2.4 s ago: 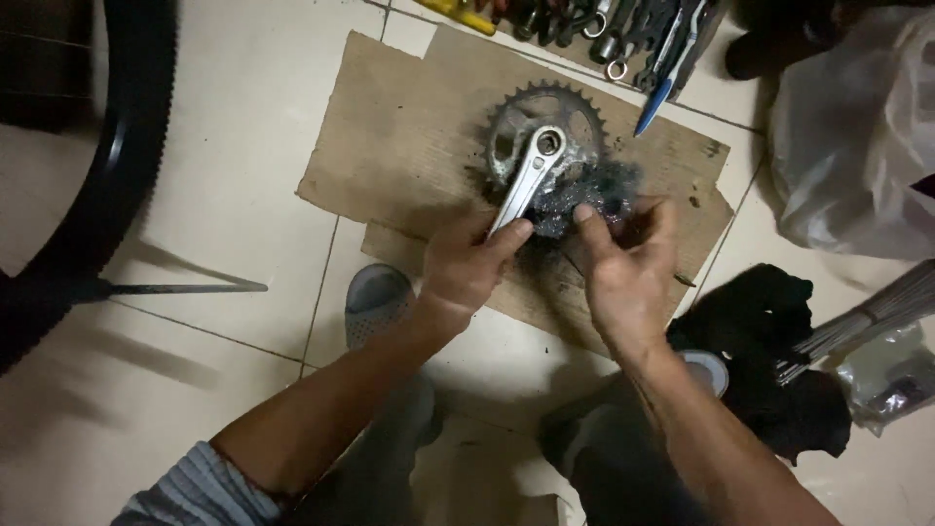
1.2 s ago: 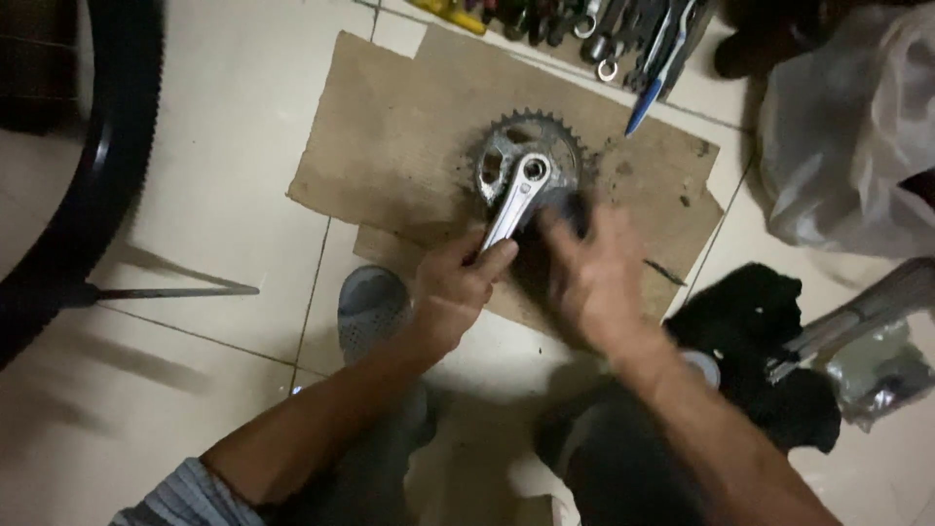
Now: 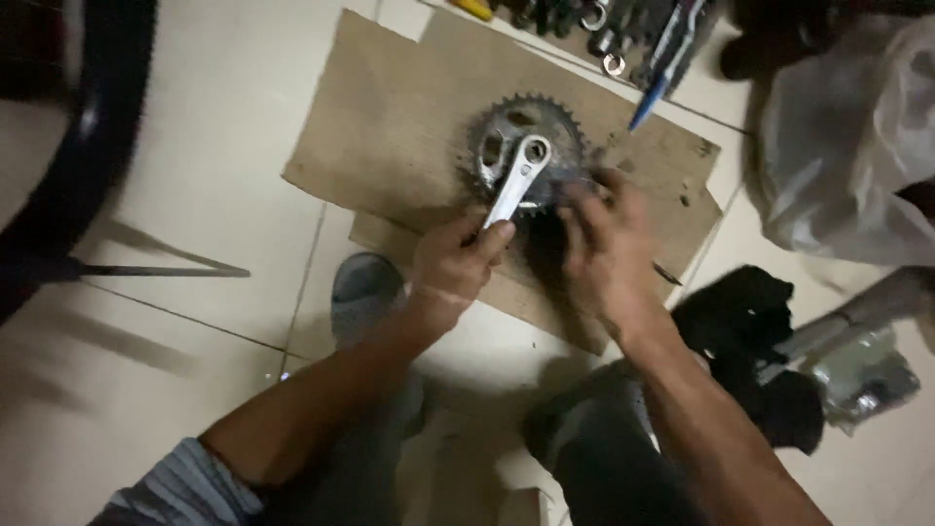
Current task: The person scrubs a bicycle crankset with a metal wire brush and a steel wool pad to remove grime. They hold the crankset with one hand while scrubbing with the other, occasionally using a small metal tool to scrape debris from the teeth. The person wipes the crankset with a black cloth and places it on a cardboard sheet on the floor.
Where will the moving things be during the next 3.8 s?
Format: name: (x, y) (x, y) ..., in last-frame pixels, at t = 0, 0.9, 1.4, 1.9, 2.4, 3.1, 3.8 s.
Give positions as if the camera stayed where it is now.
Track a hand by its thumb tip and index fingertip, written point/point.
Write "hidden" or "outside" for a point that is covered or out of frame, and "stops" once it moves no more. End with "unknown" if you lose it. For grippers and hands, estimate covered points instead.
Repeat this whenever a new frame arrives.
bicycle crankset with silver arm: (529, 158) (445, 151) (424, 142) (414, 149) (429, 152) (433, 155) (429, 160)
steel wool pad: (573, 190) (529, 351) (561, 317) (595, 308) (602, 307) (603, 298) (604, 294)
long thin metal knife: hidden (600, 293) (594, 289) (581, 277) (582, 276) (593, 263) (588, 260)
left hand: (510, 219)/(504, 246) (433, 205)/(424, 234) (417, 202)/(411, 228) (403, 210)/(397, 240) (411, 212)/(411, 237) (415, 219)/(412, 235) (414, 220)/(408, 239)
right hand: (567, 210)/(567, 193) (526, 381)/(533, 366) (562, 333)/(565, 327) (617, 316)/(616, 304) (624, 312)/(618, 310) (609, 313)/(618, 296) (601, 312)/(611, 283)

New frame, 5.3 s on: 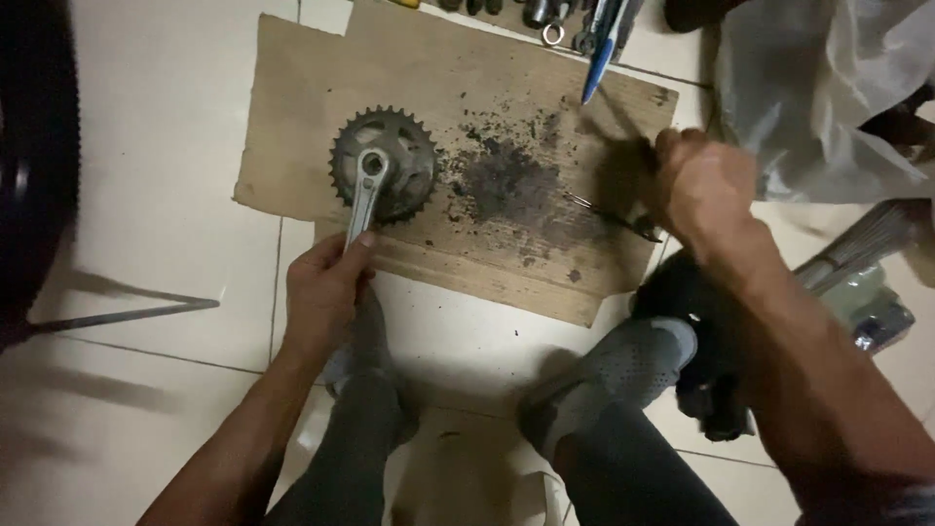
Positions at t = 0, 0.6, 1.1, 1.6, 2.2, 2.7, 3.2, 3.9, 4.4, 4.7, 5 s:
bicycle crankset with silver arm: (375, 172) (369, 182) (401, 184) (456, 191) (463, 215) (476, 225) (485, 231) (478, 241) (462, 244) (463, 239) (471, 169)
steel wool pad: (647, 175) (616, 217) (616, 190) (512, 176) (508, 172) (507, 157) (523, 142) (494, 150) (442, 207) (453, 194) (608, 143)
long thin metal knife: (636, 129) (606, 161) stops
small scraping tool with dark handle: (614, 218) (601, 203) (583, 134) (587, 157) stops
left hand: (371, 233)/(369, 247) (366, 244)/(370, 254) (389, 253)/(388, 237) (434, 259)/(424, 265) (439, 264)/(425, 256) (437, 279)/(436, 273) (443, 282)/(433, 280) (439, 280)/(415, 290) (449, 258)/(429, 268) (455, 265)/(425, 263) (447, 232)/(427, 251)
right hand: (668, 167)/(667, 162) (648, 241)/(643, 206) (606, 139)/(629, 178) (508, 202)/(506, 185) (515, 201)/(506, 184) (525, 160)/(528, 120) (539, 154)/(527, 139) (518, 182)/(514, 165) (468, 265)/(456, 227) (485, 248)/(483, 213) (606, 150)/(623, 128)

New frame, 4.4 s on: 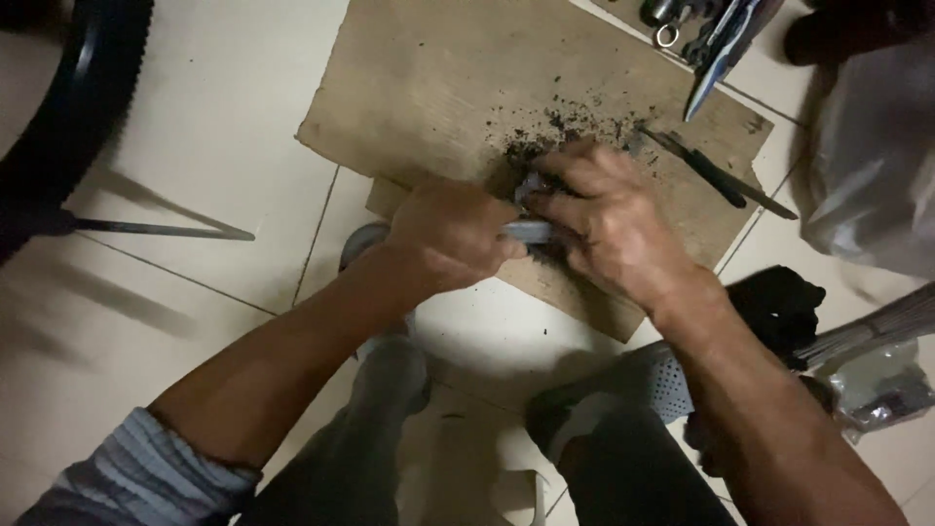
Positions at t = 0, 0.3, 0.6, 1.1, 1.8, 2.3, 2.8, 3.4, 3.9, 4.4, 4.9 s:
bicycle crankset with silver arm: (532, 229) (538, 225) (563, 154) (565, 109) (510, 118) (521, 136) (521, 138) (526, 141) (525, 140) (532, 149) (536, 147)
steel wool pad: (535, 187) (552, 176) (723, 158) (711, 229) (689, 260) stops
small scraping tool with dark handle: (704, 168) (704, 168) (704, 168) (704, 168) (712, 159) (692, 170) (578, 198) (565, 200) (558, 210) (529, 219) (525, 225)
left hand: (515, 241)/(491, 246) (524, 250)/(492, 241) (521, 213)/(495, 228) (521, 187)/(523, 206) (495, 182)/(500, 202) (502, 194)/(508, 210) (501, 182)/(499, 221) (481, 204)/(494, 225) (500, 195)/(509, 222) (518, 198)/(515, 220) (522, 194)/(512, 229)
right hand: (548, 253)/(532, 211) (573, 240)/(564, 202) (710, 164)/(733, 145) (697, 213)/(706, 201) (719, 174)/(717, 177) (713, 236)/(712, 191) (591, 215)/(592, 213) (570, 227)/(579, 226) (574, 234)/(584, 240) (537, 225)/(546, 233) (531, 228)/(545, 233)

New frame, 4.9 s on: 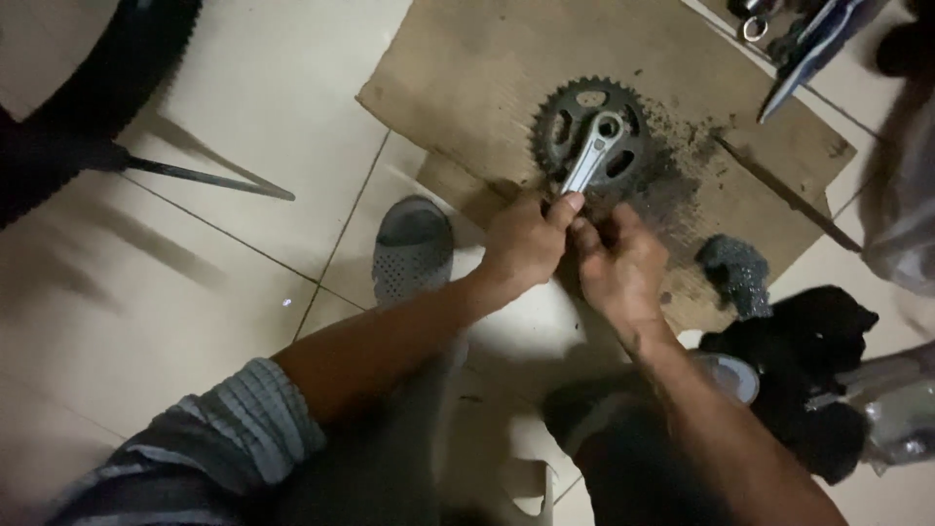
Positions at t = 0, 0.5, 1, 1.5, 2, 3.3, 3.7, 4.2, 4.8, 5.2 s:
bicycle crankset with silver arm: (592, 139) (591, 142) (603, 162) (589, 216) (597, 206) (603, 209) (602, 213) (602, 212) (616, 200) (616, 122)
small scraping tool with dark handle: (590, 216) (612, 218) (639, 221) (645, 190) (664, 169) (654, 170) (649, 174) (672, 177) (714, 173) (702, 227)
left hand: (572, 186)/(553, 221) (570, 183)/(548, 215) (562, 217)/(530, 215) (551, 220)/(528, 206) (551, 213)/(533, 186) (556, 215)/(544, 183) (559, 215)/(542, 187) (549, 211)/(531, 199) (564, 216)/(558, 184) (554, 180)/(562, 215)
right hand: (576, 222)/(589, 229) (576, 213)/(578, 211) (647, 238)/(652, 233) (662, 196)/(663, 194) (680, 162)/(692, 172) (661, 177)/(675, 170) (655, 176)/(674, 180) (683, 179)/(685, 183) (720, 183)/(713, 184) (699, 235)/(697, 228)

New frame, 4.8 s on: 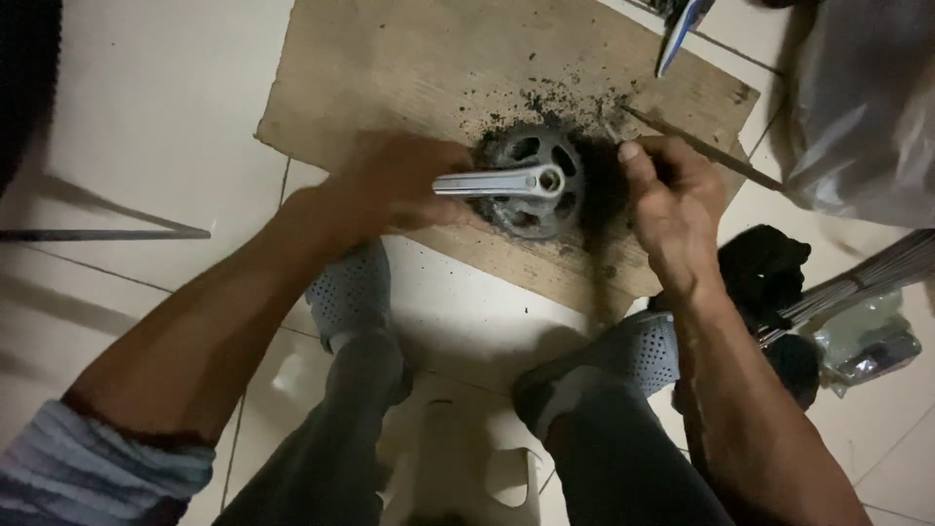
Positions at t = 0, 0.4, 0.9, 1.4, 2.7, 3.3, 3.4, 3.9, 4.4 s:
bicycle crankset with silver arm: (529, 181) (512, 102) (546, 114) (547, 143) (562, 152) (557, 161) (552, 157) (558, 147) (552, 152)
small scraping tool with dark handle: (617, 137) (615, 193) (583, 197) (615, 177) (584, 169) (604, 165) (597, 165) (613, 157) (594, 167)
left hand: (478, 207)/(472, 174) (462, 172)/(481, 206) (495, 189)/(498, 232) (499, 203)/(483, 269) (506, 207)/(480, 277) (500, 211)/(475, 277) (497, 213)/(478, 274) (498, 212)/(499, 253) (497, 215)/(499, 256)
right hand: (626, 146)/(623, 148) (618, 201)/(618, 194) (582, 216)/(587, 213) (619, 189)/(626, 193) (596, 193)/(593, 181) (619, 187)/(610, 171) (616, 189)/(609, 176) (621, 168)/(623, 161) (601, 178)/(603, 173)

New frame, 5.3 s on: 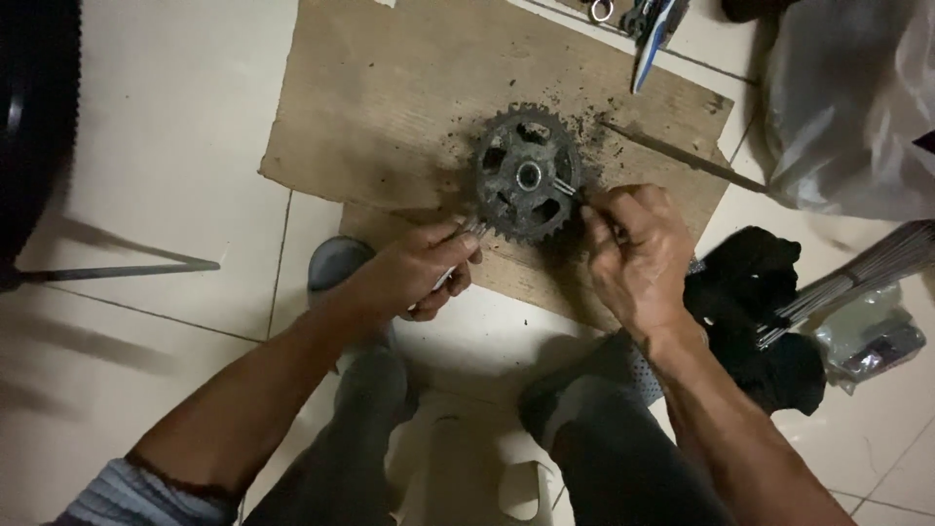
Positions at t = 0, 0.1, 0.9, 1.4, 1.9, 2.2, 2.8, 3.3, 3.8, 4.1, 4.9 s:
bicycle crankset with silver arm: (526, 177) (531, 183) (532, 203) (532, 200) (533, 145) (526, 135) (519, 125) (527, 138) (521, 138) (514, 141) (511, 138)
small scraping tool with dark handle: (576, 194) (575, 186) (571, 183) (555, 197) (550, 195) (538, 180) (583, 208) (545, 198) (535, 209) (535, 215) (585, 175)
left hand: (477, 238)/(478, 263) (475, 243)/(479, 267) (466, 242)/(466, 272) (467, 235)/(460, 259) (494, 217)/(496, 242) (493, 207)/(500, 239) (494, 211)/(505, 234) (501, 217)/(511, 245) (497, 213)/(500, 254) (491, 215)/(493, 258) (486, 217)/(487, 254)
right hand: (589, 205)/(587, 200) (588, 201)/(586, 196) (614, 202)/(600, 204) (604, 222)/(602, 215) (557, 208)/(564, 212) (547, 194)/(552, 194) (549, 218)/(555, 232) (547, 221)/(559, 211) (530, 230)/(543, 225) (533, 234)/(537, 237) (586, 215)/(587, 207)

